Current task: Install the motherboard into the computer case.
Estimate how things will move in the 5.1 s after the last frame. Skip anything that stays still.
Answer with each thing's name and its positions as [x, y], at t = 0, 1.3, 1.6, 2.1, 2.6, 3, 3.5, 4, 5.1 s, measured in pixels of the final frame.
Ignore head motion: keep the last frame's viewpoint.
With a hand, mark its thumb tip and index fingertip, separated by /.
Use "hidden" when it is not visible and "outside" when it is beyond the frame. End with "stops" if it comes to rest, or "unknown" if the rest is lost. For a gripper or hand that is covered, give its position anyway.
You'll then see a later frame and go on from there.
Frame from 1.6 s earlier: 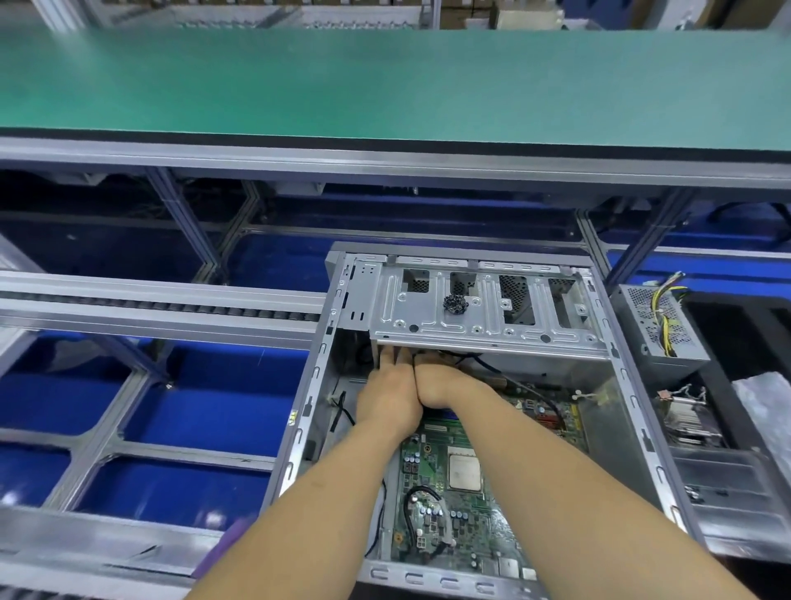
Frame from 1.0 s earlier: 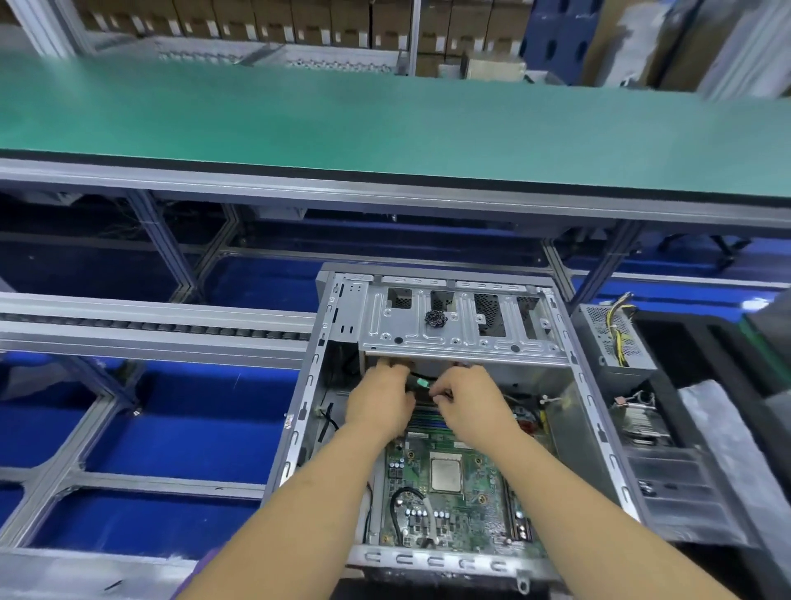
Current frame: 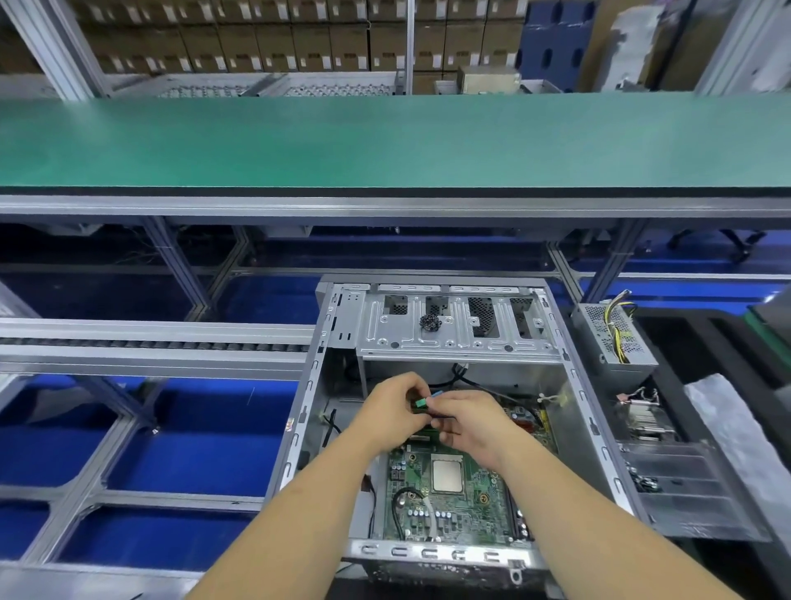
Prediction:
black cable with green connector: [428, 398] [402, 383] [396, 381] [393, 383] [391, 383] [392, 383] [392, 381] [388, 387] [413, 388]
left hand: [425, 419]/[428, 403] [369, 442]/[370, 431] [373, 442]/[373, 438] [380, 436]/[373, 432] [380, 436]/[373, 428] [380, 438]/[375, 430] [382, 438]/[376, 429] [379, 437]/[375, 429] [406, 404]/[403, 396]
right hand: [424, 407]/[422, 408] [405, 392]/[408, 390] [400, 387]/[404, 386] [395, 397]/[400, 398] [401, 394]/[400, 401] [398, 397]/[401, 398] [400, 399]/[403, 400] [396, 393]/[397, 390] [428, 399]/[424, 408]

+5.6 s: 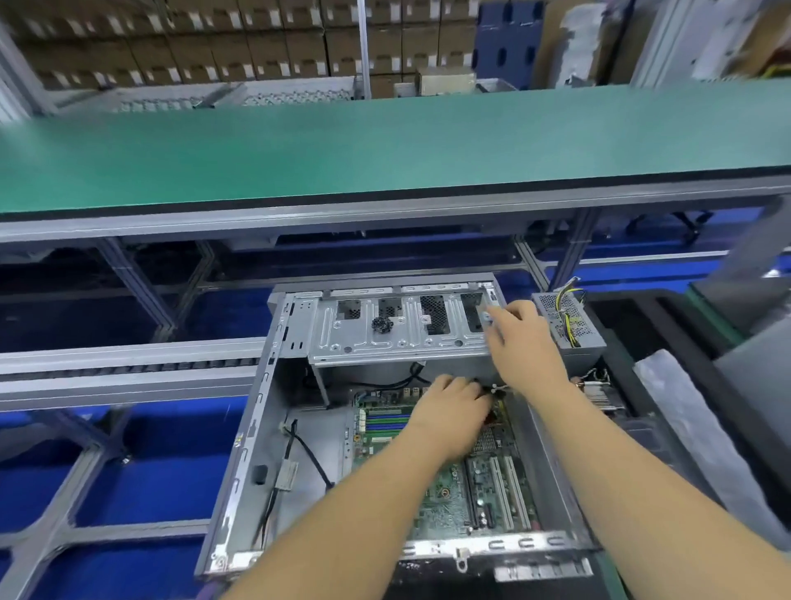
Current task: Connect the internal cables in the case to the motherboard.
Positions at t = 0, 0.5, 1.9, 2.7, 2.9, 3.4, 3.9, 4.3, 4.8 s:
left hand: [473, 414]/[483, 393] [482, 420]/[476, 413] [485, 403]/[485, 403] [490, 398]/[488, 400] [496, 394]/[489, 390] [486, 397]/[485, 398] [495, 393]/[492, 396] [487, 395]/[492, 394] [488, 395]/[491, 393]

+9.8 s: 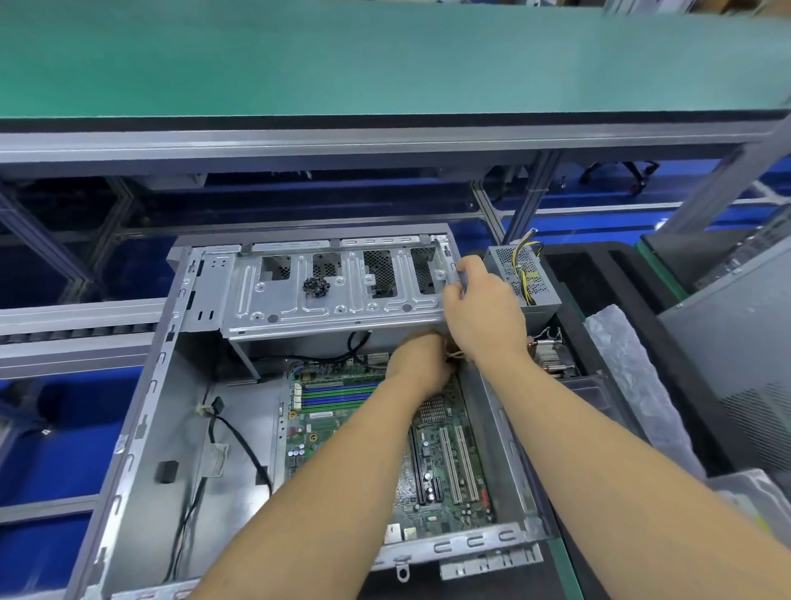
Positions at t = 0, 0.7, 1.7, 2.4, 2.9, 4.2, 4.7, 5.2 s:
left hand: [446, 363]/[446, 363] [449, 365]/[434, 371] [441, 406]/[441, 355] [453, 376]/[444, 356] [444, 362]/[437, 355] [438, 359]/[440, 358] stops

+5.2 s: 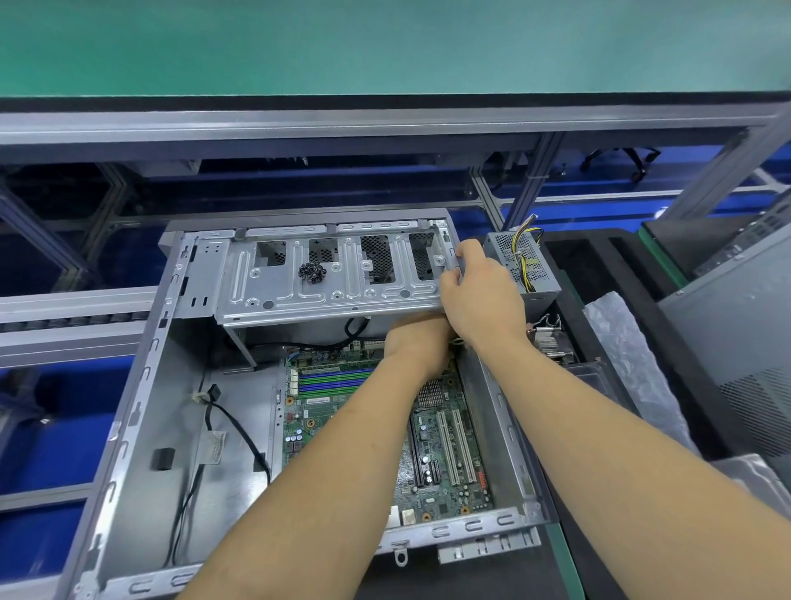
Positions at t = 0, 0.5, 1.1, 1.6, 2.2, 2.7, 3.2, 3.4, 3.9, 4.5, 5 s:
right hand: [457, 270]/[460, 261] [455, 268]/[458, 261] [456, 271]/[460, 261] [456, 271]/[459, 260] [466, 287]/[464, 269] [481, 305]/[469, 292] stops

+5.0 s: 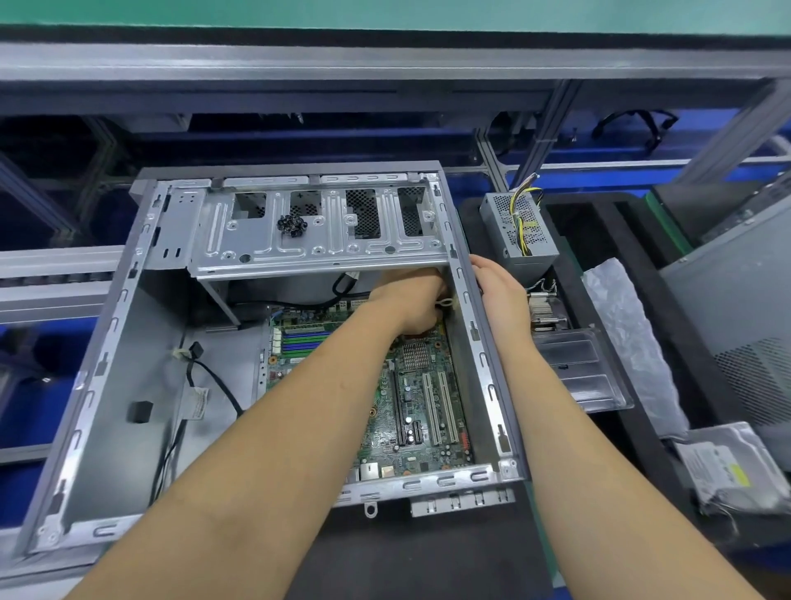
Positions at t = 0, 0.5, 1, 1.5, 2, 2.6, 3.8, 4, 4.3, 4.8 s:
left hand: [435, 311]/[430, 309] [431, 311]/[426, 311] [432, 313]/[426, 312] [431, 313]/[426, 313] [436, 313]/[438, 306] [435, 315]/[440, 307] [381, 319]/[375, 288] [289, 318]/[274, 326] [298, 317]/[292, 318] [272, 307]/[272, 317]
right hand: [472, 267]/[458, 256] [474, 268]/[460, 256] [475, 268]/[461, 258] [473, 269]/[459, 259] [474, 270]/[459, 258] [472, 269]/[459, 258] [477, 272]/[455, 264] [462, 236]/[452, 226] [440, 240]/[446, 227] [439, 243]/[448, 227]

